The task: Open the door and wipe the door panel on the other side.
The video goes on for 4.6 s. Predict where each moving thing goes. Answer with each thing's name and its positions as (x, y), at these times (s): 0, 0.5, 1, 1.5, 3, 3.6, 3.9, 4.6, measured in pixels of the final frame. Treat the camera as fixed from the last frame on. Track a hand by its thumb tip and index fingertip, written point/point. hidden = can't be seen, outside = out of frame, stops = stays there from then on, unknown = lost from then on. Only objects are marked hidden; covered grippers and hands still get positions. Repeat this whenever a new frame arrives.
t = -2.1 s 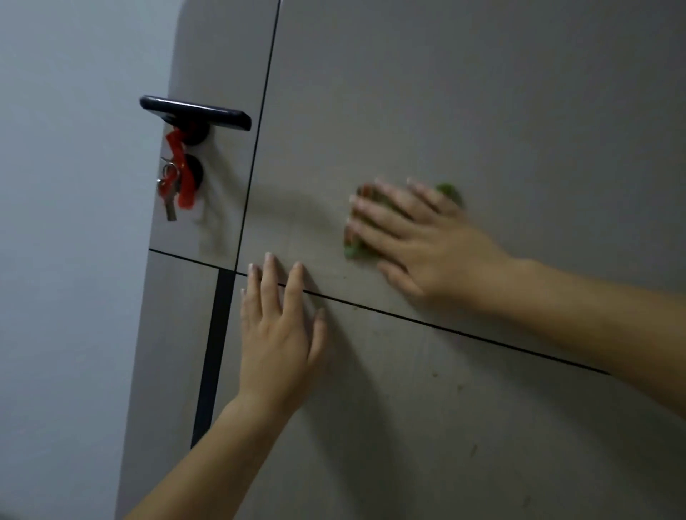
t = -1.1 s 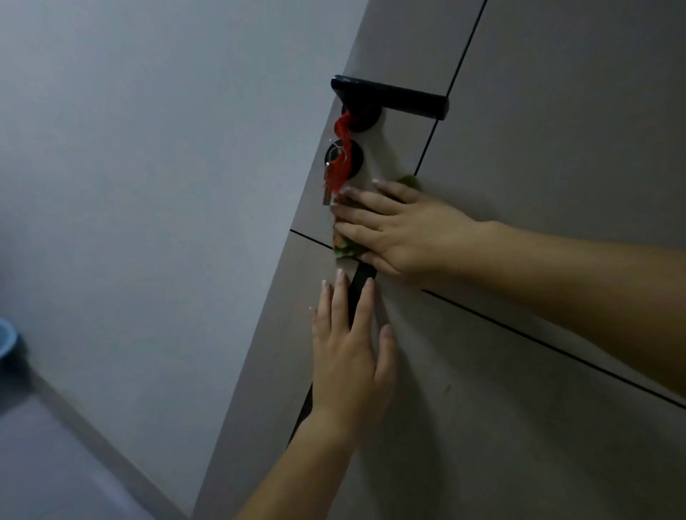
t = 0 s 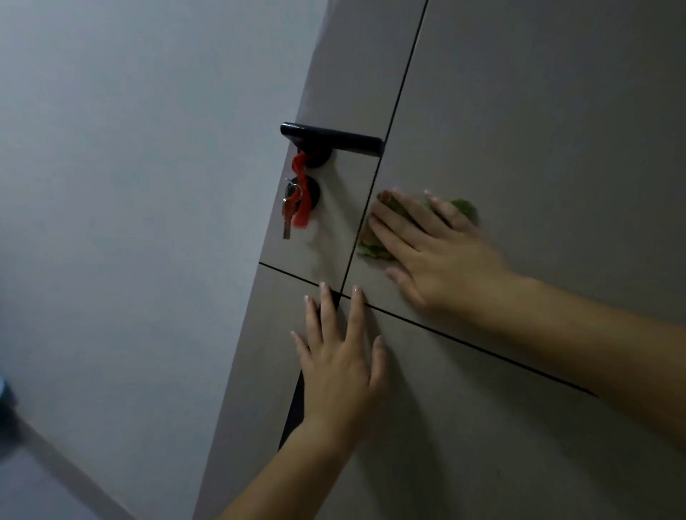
green and orange cleaning cloth: (409, 225) (607, 334) outside outside (528, 411) (378, 331) (304, 302) (330, 371)
left hand: (379, 338)/(352, 284) (472, 391)/(448, 325) (580, 472)/(566, 391) outside (433, 462)/(407, 396) (360, 425)/(317, 382) (356, 423)/(313, 381) (321, 452)/(271, 422)
right hand: (388, 265)/(381, 216) (587, 372)/(568, 307) outside outside (516, 456)/(495, 386) (371, 376)/(348, 325) (298, 346)/(281, 300) (335, 408)/(311, 368)

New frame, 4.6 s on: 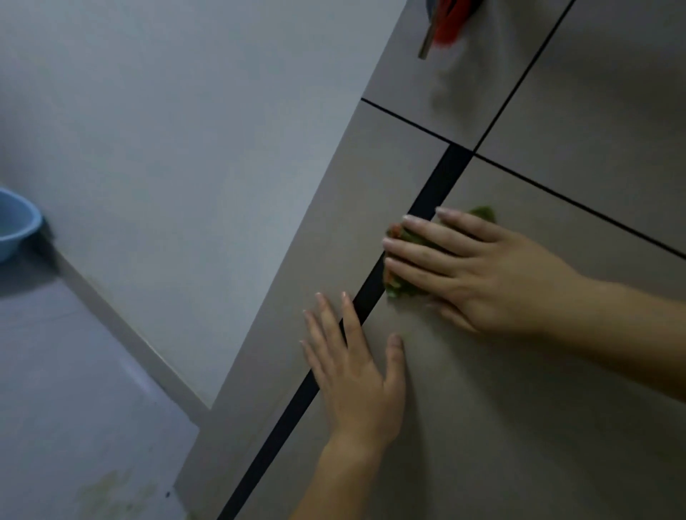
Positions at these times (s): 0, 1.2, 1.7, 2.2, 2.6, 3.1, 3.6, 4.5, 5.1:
green and orange cleaning cloth: (429, 251) (417, 229) (410, 306) (337, 283) (307, 247) (366, 269) (459, 351) (565, 414) (569, 434)
left hand: (394, 336)/(341, 293) (378, 349)/(330, 310) (368, 376)/(326, 338) (343, 377)/(301, 344) (328, 372)/(286, 345) (339, 375)/(301, 338) (397, 380)/(361, 334) (471, 438)/(432, 374) (444, 435)/(414, 374)
right hand: (428, 292)/(400, 245) (400, 278)/(386, 225) (409, 350)/(382, 305) (330, 327)/(316, 287) (292, 287)/(279, 246) (357, 314)/(342, 262) (445, 393)/(431, 334) (539, 449)/(536, 383) (538, 468)/(529, 400)

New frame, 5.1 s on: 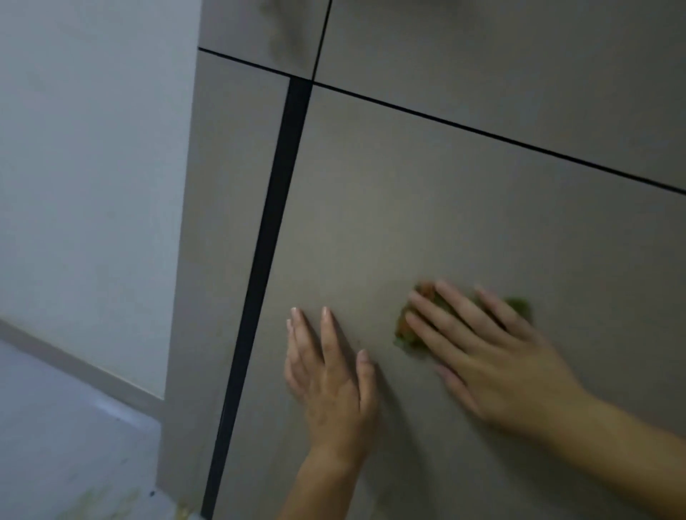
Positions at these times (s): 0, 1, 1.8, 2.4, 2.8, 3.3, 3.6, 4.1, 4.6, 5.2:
green and orange cleaning cloth: (452, 317) (403, 233) (474, 259) (632, 242) outside outside outside outside outside outside
left hand: (361, 353)/(326, 309) (456, 239)/(385, 195) (500, 306)/(507, 239) (644, 306)/(685, 247) outside outside outside outside outside outside
right hand: (437, 353)/(416, 299) (542, 381)/(521, 322) (566, 314)/(597, 252) (679, 381)/outside outside outside outside outside outside outside

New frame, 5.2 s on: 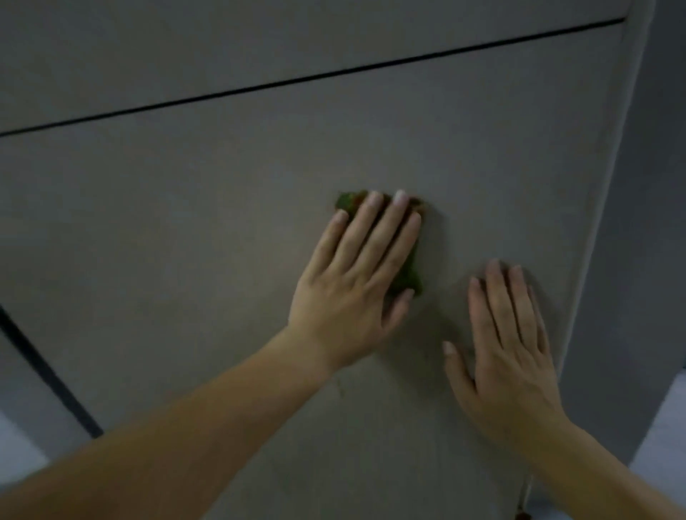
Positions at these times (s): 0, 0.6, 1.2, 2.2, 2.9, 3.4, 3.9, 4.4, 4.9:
green and orange cleaning cloth: (383, 236) (37, 220) (34, 286) (36, 382) (42, 435) (91, 474) (129, 502) outside outside
left hand: (406, 282)/(405, 208) (88, 232)/outside (88, 290)/(18, 259) (80, 371)/(26, 366) (51, 426)/(17, 434) (97, 462)/(73, 474) (131, 491)/(112, 506) (158, 513)/outside (157, 512)/outside
right hand: (450, 336)/(484, 272) (242, 283)/(220, 222) (146, 303)/(112, 248) (125, 351)/(88, 306) (124, 401)/(86, 366) (137, 432)/(98, 402) (122, 459)/(86, 438) (115, 476)/(87, 451) (117, 475)/(95, 451)

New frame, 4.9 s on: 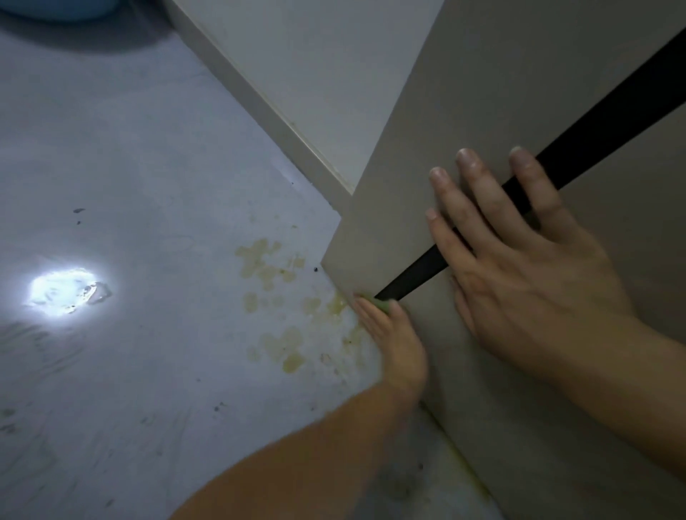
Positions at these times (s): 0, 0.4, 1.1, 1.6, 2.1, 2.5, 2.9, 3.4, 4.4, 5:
green and orange cleaning cloth: (375, 307) (387, 259) outside hidden hidden hidden outside outside hidden hidden
left hand: (388, 293)/(359, 294) (418, 260)/(370, 237) outside unknown
right hand: (461, 258)/(453, 188) (577, 288)/(556, 204) outside unknown

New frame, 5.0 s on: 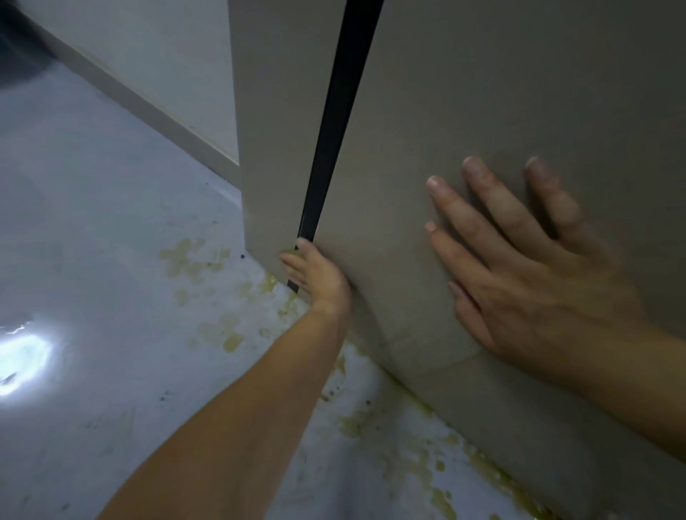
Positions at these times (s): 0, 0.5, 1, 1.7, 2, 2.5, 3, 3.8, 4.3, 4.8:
green and orange cleaning cloth: hidden hidden hidden (622, 212) outside hidden hidden hidden hidden hidden
left hand: (297, 241)/(278, 256) (332, 274)/(325, 296) (361, 275)/(352, 296) (667, 299)/outside outside unknown
right hand: (462, 266)/(450, 202) (493, 294)/(473, 227) (522, 306)/(494, 237) outside outside unknown

